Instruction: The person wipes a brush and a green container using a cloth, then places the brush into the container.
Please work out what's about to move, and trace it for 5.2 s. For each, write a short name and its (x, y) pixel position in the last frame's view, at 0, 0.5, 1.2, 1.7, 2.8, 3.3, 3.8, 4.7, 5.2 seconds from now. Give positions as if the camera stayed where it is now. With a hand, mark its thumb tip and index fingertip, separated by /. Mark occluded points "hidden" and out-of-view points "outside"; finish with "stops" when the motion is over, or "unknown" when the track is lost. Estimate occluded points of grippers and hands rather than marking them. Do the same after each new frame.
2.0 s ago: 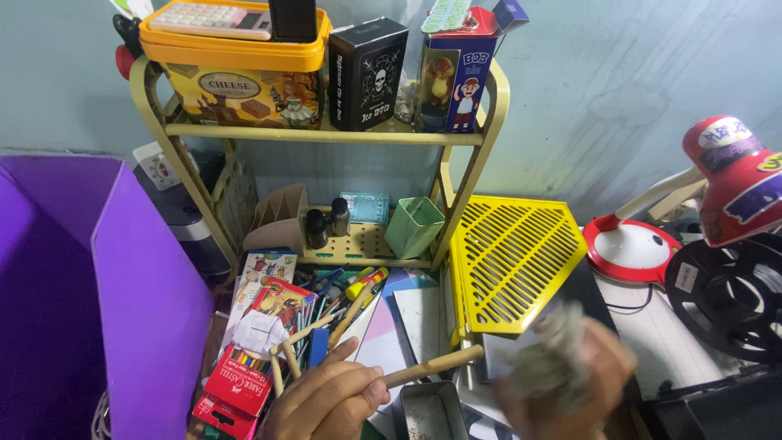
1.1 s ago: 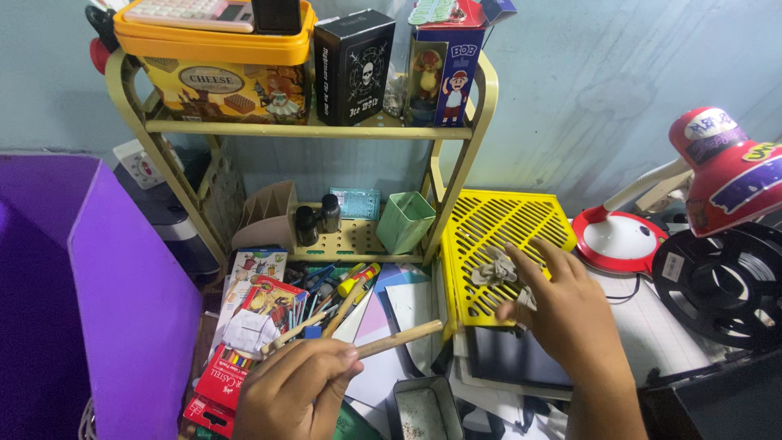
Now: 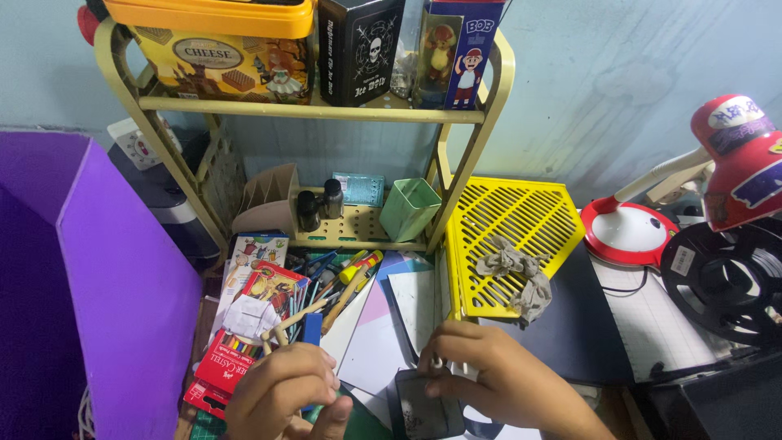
grey wiping cloth: (517, 276) (517, 276) (517, 276) (517, 276) (492, 276) (438, 349) (432, 344) (451, 344) (444, 345)
wooden-handled carving tool: (430, 373) (421, 382) (410, 394) stops
wooden-handled carving tool: (296, 318) (296, 318) hidden hidden (387, 265) hidden hidden (441, 314) (440, 287)
left hand: (351, 390)/(324, 391) (317, 411)/(332, 377) (306, 311)/(306, 298) (298, 317)/(299, 305) (393, 280)/(393, 259) (436, 357)/(439, 340) (420, 348)/(429, 340) (428, 401)/(427, 354) (420, 385)/(434, 338)
right hand: (431, 389)/(431, 370) (420, 398)/(413, 308) (482, 292)/(489, 254) (517, 273)/(519, 242) (510, 284)/(503, 253) (468, 337)/(452, 318) (464, 328)/(445, 309) (449, 397)/(442, 338) (443, 371)/(438, 325)

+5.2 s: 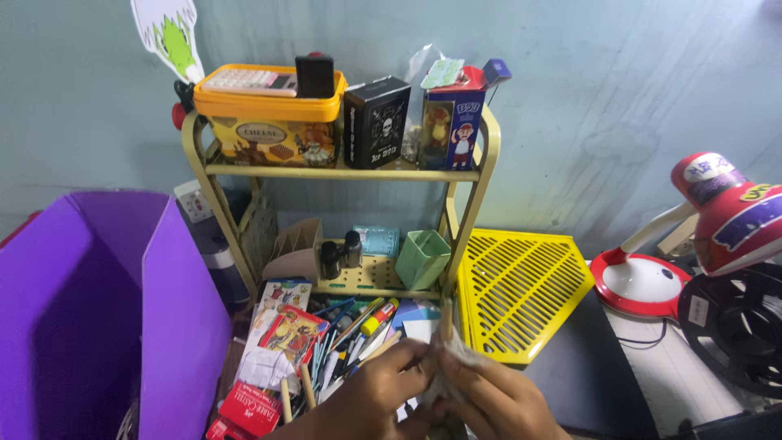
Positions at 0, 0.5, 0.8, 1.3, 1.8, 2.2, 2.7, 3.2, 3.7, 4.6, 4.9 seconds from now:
grey wiping cloth: (447, 373) (409, 411) (440, 388) (457, 340) (459, 341) (457, 367) (467, 376) (474, 375) (464, 382) (417, 401) (440, 397)
wooden-handled carving tool: (446, 324) (397, 353) (406, 328) (435, 367) (465, 408) (439, 352) (451, 364) (460, 366) (453, 387) (389, 373) (384, 347)
left hand: (428, 413)/(440, 368) (426, 370)/(423, 356) (408, 343)/(425, 331) (437, 389)/(426, 348) (443, 396)/(447, 362) (434, 376)/(440, 356) (430, 394)/(448, 359) (428, 395)/(455, 364) (431, 427)/(453, 379) (358, 346)/(372, 343) (330, 329)/(359, 324)
right hand: (451, 404)/(445, 360) (438, 430)/(436, 410) (446, 408)/(447, 386) (466, 355)/(473, 315) (453, 368)/(473, 321) (467, 380)/(470, 350) (477, 374)/(471, 356) (473, 381)/(463, 363) (472, 386)/(455, 356) (435, 421)/(427, 390) (460, 399)/(457, 371)

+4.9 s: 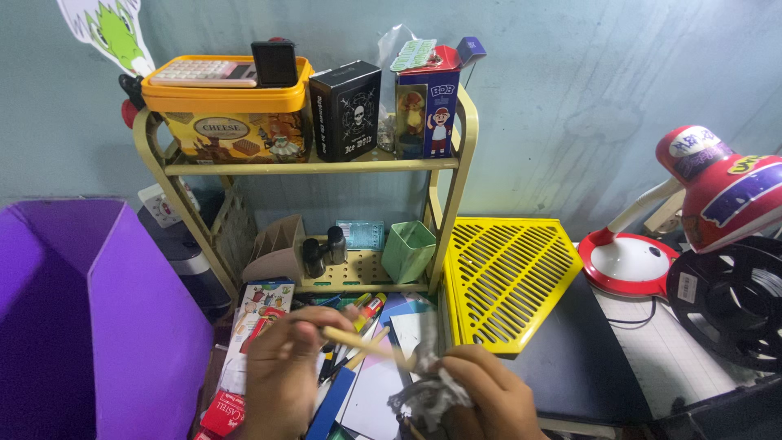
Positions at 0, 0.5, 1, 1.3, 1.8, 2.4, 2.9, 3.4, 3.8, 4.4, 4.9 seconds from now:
grey wiping cloth: (429, 391) (441, 369) (448, 378) (457, 351) (430, 367) (451, 355) (439, 402) (458, 404) (437, 402) (505, 361) (433, 390)
wooden-handled carving tool: (364, 345) (390, 359) (415, 372) (415, 371) hidden hidden (402, 378) (416, 372) (419, 384) (430, 383) (392, 371)
left hand: (304, 330)/(337, 322) (396, 380)/(394, 381) (401, 386)/(391, 387) (415, 385)/(391, 387) (425, 406)/(379, 398) (421, 405)/(392, 383) (414, 388)/(406, 370) (396, 365)/(384, 345) (421, 392)/(405, 338) (415, 393)/(378, 303) (400, 377)/(368, 317)
right hand: (449, 393)/(444, 364) (429, 406)/(427, 378) (455, 397)/(451, 379) (477, 367)/(465, 336) (448, 383)/(429, 363) (469, 366)/(456, 343) (435, 398)/(432, 362) (455, 393)/(479, 386) (447, 381)/(449, 361) (472, 383)/(492, 344) (422, 413)/(416, 387)

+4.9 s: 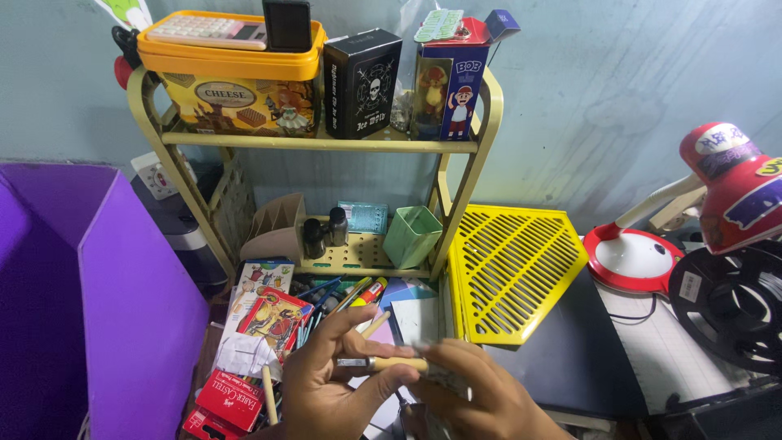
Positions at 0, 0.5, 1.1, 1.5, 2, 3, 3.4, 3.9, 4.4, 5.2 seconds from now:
grey wiping cloth: (440, 385) (460, 411) (543, 383) (582, 393) (569, 399) (534, 308) (558, 299) (486, 317) (445, 343) (468, 351)
wooden-handled carving tool: (396, 364) (426, 396) (383, 409) (403, 414) (423, 419) stops
wooden brush with white bristles: (375, 324) (375, 324) (375, 324) (375, 324) (375, 324) (378, 274) (377, 279) (447, 317) (445, 300) (465, 307)
left hand: (406, 372)/(373, 308) (429, 419)/(411, 359) (347, 439)/(325, 391) outside/(440, 419) (384, 330)/(361, 309) (376, 282)/(384, 266) (339, 282)/(385, 268) (442, 377)/(449, 319) (433, 362)/(455, 312) (456, 360)/(472, 341)
right hand: (427, 408)/(422, 382) (441, 401)/(443, 360) (518, 353)/(516, 344) (557, 361)/(545, 349) (536, 367)/(535, 356) (545, 343)/(562, 262) (644, 336)/(591, 237) (476, 352)/(508, 336) (455, 365)/(466, 339) (475, 358)/(483, 340)

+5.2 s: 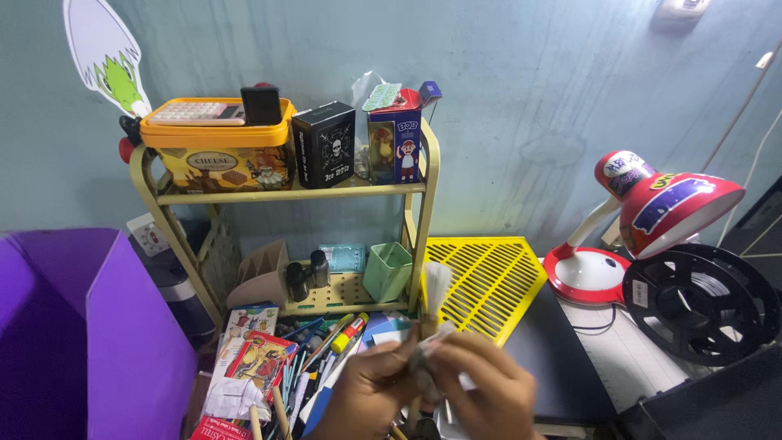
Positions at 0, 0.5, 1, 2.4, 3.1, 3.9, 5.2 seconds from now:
grey wiping cloth: (430, 357) (454, 369) (422, 353) (421, 358) (452, 356) (378, 384) (378, 402)
wooden brush with white bristles: (430, 323) (444, 346) (429, 323) (437, 331) (451, 333) (362, 325) (356, 331)
left hand: (424, 368)/(437, 351) (440, 418)/(443, 342) (415, 367)/(427, 317) (432, 393)/(428, 334) (425, 391)/(451, 353) (348, 318)/(372, 307) (344, 334)/(360, 308)
right hand: (437, 364)/(441, 346) (467, 349)/(475, 341) (439, 361)/(439, 338) (441, 367)/(435, 353) (465, 350)/(472, 339) (387, 397)/(386, 380) (396, 398)/(395, 382)

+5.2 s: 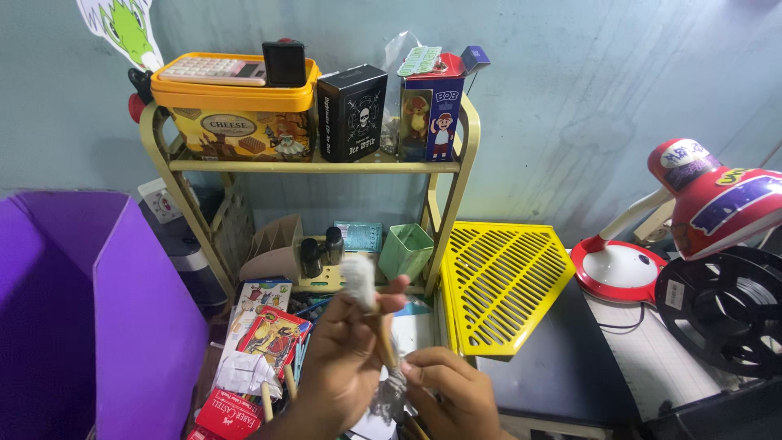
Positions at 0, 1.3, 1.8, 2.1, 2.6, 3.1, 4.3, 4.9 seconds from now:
grey wiping cloth: (391, 394) (478, 344) (480, 358) (470, 371) (475, 370) (458, 360) (544, 332) (526, 338)
wooden brush with white bristles: (375, 324) (452, 358) (451, 377) (482, 412) (415, 319) (443, 353) (420, 229) (372, 232)
light green pen container: (404, 252) (404, 252) (404, 252) (404, 252) (404, 252) (404, 252) (409, 258) (386, 264)
left hand: (362, 326)/(379, 297) (450, 373)/(459, 356) (449, 389)/(456, 372) (457, 428)/(474, 413) (412, 331)/(401, 319) (441, 369)/(427, 350) (421, 251)/(408, 229) (395, 278)/(370, 243)
right hand: (410, 390)/(410, 374) (494, 347)/(491, 337) (499, 350)/(482, 328) (470, 366)/(461, 339) (496, 358)/(496, 351) (477, 353)/(479, 342) (558, 332)/(553, 322) (546, 335)/(544, 321)

